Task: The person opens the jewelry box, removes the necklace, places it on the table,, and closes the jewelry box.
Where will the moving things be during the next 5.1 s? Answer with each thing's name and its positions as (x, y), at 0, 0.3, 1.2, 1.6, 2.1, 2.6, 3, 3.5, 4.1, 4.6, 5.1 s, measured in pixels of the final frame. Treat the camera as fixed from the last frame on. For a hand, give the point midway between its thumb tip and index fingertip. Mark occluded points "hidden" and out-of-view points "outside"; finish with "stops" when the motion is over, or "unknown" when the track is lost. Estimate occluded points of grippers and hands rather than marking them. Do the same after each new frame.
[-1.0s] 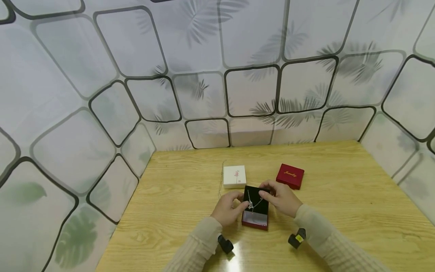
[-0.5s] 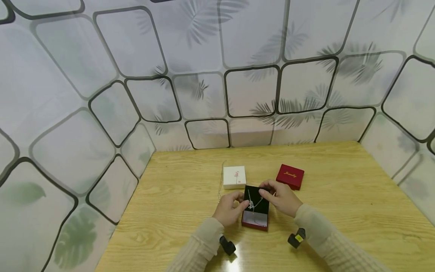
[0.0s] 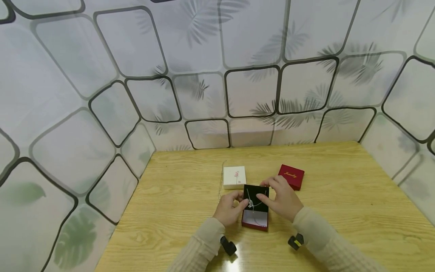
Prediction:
black velvet insert: (256, 198) (256, 197) (254, 197) (255, 198) (255, 201) (257, 203) (257, 205) (258, 205) (258, 206) stops
silver pendant necklace: (251, 203) (251, 202) (252, 203) (250, 199) (257, 202) (259, 198) (260, 198) (260, 196) (261, 198) (263, 199) (265, 197)
right hand: (258, 191) (254, 200) (251, 206) (251, 200) (256, 193) (258, 188) (256, 187) (254, 183) (253, 184) (254, 184) (257, 181)

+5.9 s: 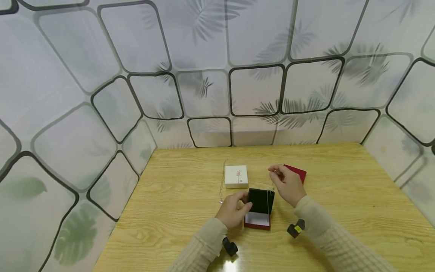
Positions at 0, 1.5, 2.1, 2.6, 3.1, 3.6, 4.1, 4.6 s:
black velvet insert: (260, 201) (259, 205) (258, 207) (255, 209) (254, 211) stops
silver pendant necklace: (273, 189) (284, 184) (287, 178) (284, 177) (282, 178) (279, 180) (275, 181) (274, 184)
left hand: (253, 200) (250, 204) (251, 198) (250, 201) (253, 206) (253, 209) (253, 210) unknown
right hand: (269, 171) (284, 163) (286, 160) (282, 163) (281, 164) (280, 164) (275, 167) (274, 173)

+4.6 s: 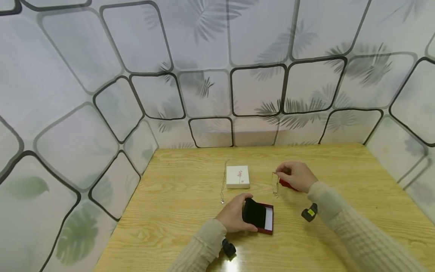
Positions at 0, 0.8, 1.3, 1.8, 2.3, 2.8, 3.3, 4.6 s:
right hand: (276, 173) (273, 166) (274, 165) (274, 169) (271, 165) (272, 159) (283, 178) (270, 211)

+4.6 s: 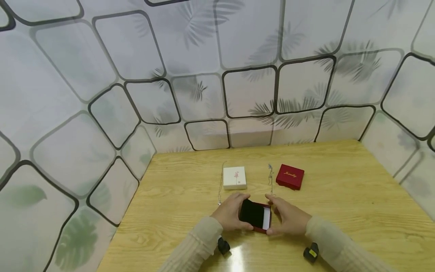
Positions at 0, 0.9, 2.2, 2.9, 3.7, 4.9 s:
red jewelry box base: (260, 219) (260, 218) (259, 218) (256, 216) (254, 214) (255, 211)
black velvet insert: (252, 213) (253, 213) (253, 214) (254, 213) (253, 208) (254, 204)
left hand: (251, 209) (252, 209) (252, 211) (252, 211) (251, 205) (248, 198)

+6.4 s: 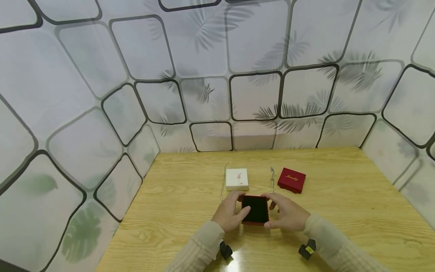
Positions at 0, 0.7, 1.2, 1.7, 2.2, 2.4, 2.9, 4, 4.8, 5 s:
red box lid with gold lettering: (292, 180) (292, 180) (292, 180) (292, 180) (292, 180) (291, 180) (291, 180) (293, 179) (279, 183) (274, 185)
left hand: (248, 199) (251, 209) (250, 210) stops
right hand: (261, 209) (263, 208) (267, 203) (288, 184) (296, 179) (297, 181) (298, 182) (298, 182) (286, 185) (281, 187)

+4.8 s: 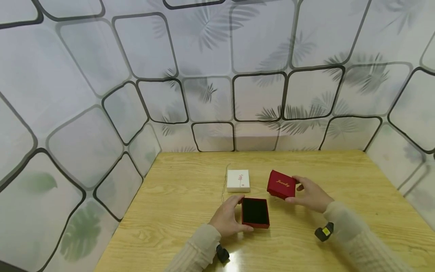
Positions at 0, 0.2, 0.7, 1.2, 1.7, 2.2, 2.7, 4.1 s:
red jewelry box base: (256, 213) (255, 213) (255, 214) (253, 219) (256, 224) (255, 226) (255, 226) (258, 223)
black velvet insert: (256, 212) (255, 212) (254, 213) (244, 211) hidden hidden hidden hidden
red box lid with gold lettering: (281, 185) (277, 187) (267, 197) (260, 206) (257, 209) stops
right hand: (289, 187) (284, 189) (274, 197) (267, 204) (264, 206) stops

